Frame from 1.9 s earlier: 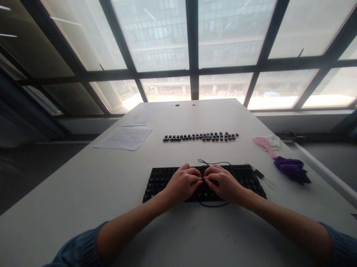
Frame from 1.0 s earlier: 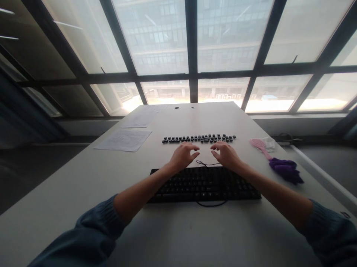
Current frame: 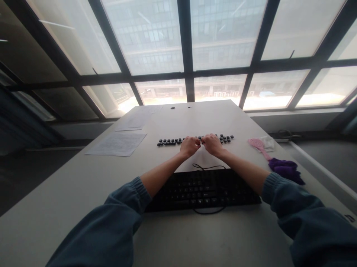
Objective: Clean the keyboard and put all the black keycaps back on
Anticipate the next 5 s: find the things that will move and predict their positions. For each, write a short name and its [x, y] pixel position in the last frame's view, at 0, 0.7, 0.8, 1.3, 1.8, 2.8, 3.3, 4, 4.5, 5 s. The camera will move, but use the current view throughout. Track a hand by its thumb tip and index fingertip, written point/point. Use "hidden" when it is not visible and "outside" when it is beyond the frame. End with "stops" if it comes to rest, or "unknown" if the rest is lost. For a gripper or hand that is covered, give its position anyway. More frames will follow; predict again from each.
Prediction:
black keycap: [200, 144] [205, 180] [205, 180] [206, 182] [206, 183] hidden hidden hidden hidden hidden
black keycap: [202, 143] [210, 179] [210, 179] [209, 182] [210, 182] hidden hidden hidden hidden hidden
black keycap: [209, 144] [209, 144] [209, 144] [209, 144] [209, 144] [209, 144] [209, 143] [210, 143] [219, 178] [220, 180]
black keycap: [213, 144] [213, 144] [213, 144] [213, 144] [213, 144] [213, 144] [213, 143] [213, 142] [225, 180] [224, 180]
left hand: [200, 146]/[201, 145] [206, 181]/[207, 181] [206, 182]/[207, 182] [205, 183]/[207, 185] [206, 184]/[207, 187] [208, 188]/[207, 187] [206, 145]/[206, 144] [210, 144]/[211, 145] [219, 179]/[220, 179] [219, 181]/[222, 181]
right hand: [205, 142]/[204, 143] [214, 179]/[211, 180] [213, 179]/[211, 180] [214, 181]/[211, 183] [213, 182]/[212, 188] [214, 185]/[212, 188] [219, 141]/[216, 141] [214, 142]/[213, 144] [226, 179]/[224, 180] [226, 180]/[223, 181]

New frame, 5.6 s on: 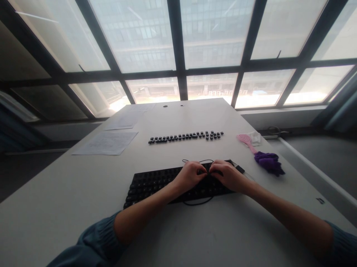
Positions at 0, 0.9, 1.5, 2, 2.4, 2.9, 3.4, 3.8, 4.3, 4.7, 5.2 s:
black keycap: [208, 139] [208, 139] [208, 138] [208, 137] [209, 137] [218, 167] [218, 172] [217, 171] [217, 171] hidden hidden
black keycap: [211, 139] [211, 139] [211, 138] [211, 138] [212, 137] [221, 168] [220, 170] [221, 170] [220, 170] hidden hidden
left hand: [206, 175]/[209, 175] [209, 178]/[206, 181] [205, 145]/[206, 144] [207, 137]/[209, 138] [209, 139]/[211, 139] [217, 168]/[218, 167] [216, 173]/[219, 173] [215, 172]/[218, 175] [216, 172]/[219, 175] [219, 173]/[220, 177] [219, 176]/[218, 179]
right hand: [213, 173]/[210, 175] [213, 177]/[214, 182] [219, 141]/[218, 141] [213, 137]/[211, 140] [214, 138]/[213, 141] [223, 168]/[220, 169] [224, 171]/[222, 173] [224, 171]/[222, 175] [225, 172]/[222, 175] [225, 174]/[222, 177] [224, 175]/[223, 177]

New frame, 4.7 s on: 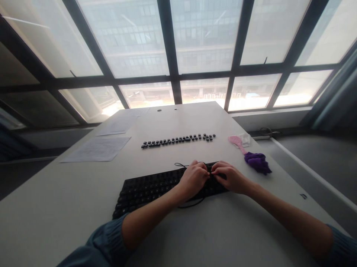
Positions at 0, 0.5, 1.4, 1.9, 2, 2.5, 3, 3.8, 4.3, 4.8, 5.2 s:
black keycap: [208, 140] [208, 140] [208, 140] [207, 139] [207, 139] [212, 155] [217, 169] [217, 172] hidden hidden hidden
black keycap: [211, 139] [211, 139] [211, 139] [210, 139] [210, 139] [217, 153] [220, 168] [220, 169] [221, 169] hidden hidden
left hand: [210, 175]/[210, 179] [210, 177]/[209, 181] [205, 142]/[206, 141] [208, 139]/[208, 141] [208, 139]/[209, 142] [212, 154]/[212, 154] [217, 170]/[218, 170] [216, 171]/[217, 175] [218, 172]/[218, 176] [218, 171]/[220, 174] [221, 172]/[218, 176]
right hand: [216, 176]/[212, 178] [215, 176]/[213, 178] [217, 140]/[215, 138] [210, 138]/[209, 141] [210, 138]/[209, 141] [217, 151]/[216, 152] [222, 169]/[220, 170] [223, 171]/[221, 174] [224, 172]/[222, 175] stops

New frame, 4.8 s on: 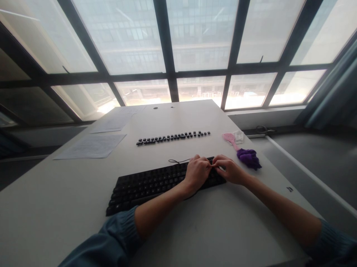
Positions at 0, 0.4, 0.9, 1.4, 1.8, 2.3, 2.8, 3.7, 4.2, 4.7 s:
black keycap: [138, 144] [138, 144] [138, 144] [138, 144] [138, 144] [138, 144] [138, 147] [114, 182] [114, 186] [116, 186]
black keycap: hidden hidden hidden hidden hidden hidden [141, 145] [119, 183] stops
left hand: [211, 167]/[212, 170] [213, 168]/[210, 172] [208, 161]/[208, 166] [138, 155]/[140, 153] [115, 163]/[118, 161] [134, 146]/[135, 144] [138, 147]/[140, 145] [115, 182]/[118, 181] [115, 187]/[118, 185] [117, 186]/[119, 186]
right hand: [217, 168]/[214, 170] [216, 169]/[215, 172] [220, 160]/[217, 162] [221, 158]/[217, 158] [199, 158]/[195, 159] [147, 145]/[147, 146] [140, 145]/[141, 146] [122, 184]/[118, 185] stops

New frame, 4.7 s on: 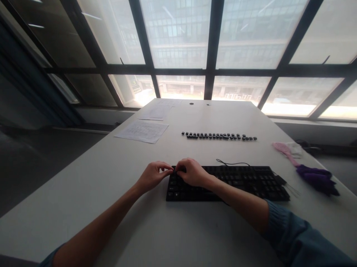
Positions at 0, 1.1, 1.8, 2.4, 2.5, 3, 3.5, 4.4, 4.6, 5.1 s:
black keycap: hidden hidden hidden [188, 138] [188, 138] [188, 138] [182, 146] [184, 171] [184, 172] [184, 174]
black keycap: hidden hidden hidden [192, 137] [192, 137] [191, 137] [188, 149] [187, 171] stops
left hand: [174, 171]/[174, 171] [175, 174]/[174, 178] [174, 168]/[173, 171] [181, 137]/[181, 136] [184, 137]/[185, 135] [189, 137]/[191, 138] [183, 147]/[183, 146] [184, 172]/[184, 173] [184, 172]/[184, 174] [184, 174]/[183, 179]
right hand: [179, 173]/[176, 173] [177, 177]/[178, 179] [178, 177]/[178, 174] [197, 137]/[196, 138] [196, 137]/[195, 137] [192, 137]/[191, 139] [190, 149]/[189, 150] [189, 173]/[188, 175] [190, 173]/[188, 176] [188, 175]/[188, 178]

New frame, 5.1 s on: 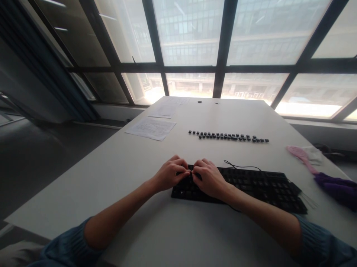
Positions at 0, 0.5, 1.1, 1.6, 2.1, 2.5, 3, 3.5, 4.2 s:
black keycap: [200, 137] [200, 137] [200, 137] [201, 137] [197, 154] [198, 168] [199, 168] [201, 170] [200, 171]
black keycap: [204, 137] [204, 137] [204, 137] [203, 137] [202, 153] [203, 170] stops
left hand: [189, 173]/[188, 178] [188, 169]/[189, 171] [198, 137]/[198, 136] [201, 137]/[201, 136] [197, 155]/[196, 154] [197, 169]/[198, 169] [197, 169]/[200, 170] [198, 171]/[200, 173] [198, 171]/[199, 174]
right hand: [193, 175]/[193, 178] [194, 176]/[192, 176] [208, 135]/[207, 136] [204, 136]/[203, 138] [203, 153]/[202, 154] [205, 171]/[202, 172] [204, 172]/[202, 173] [205, 173]/[203, 176] [206, 175]/[203, 178]

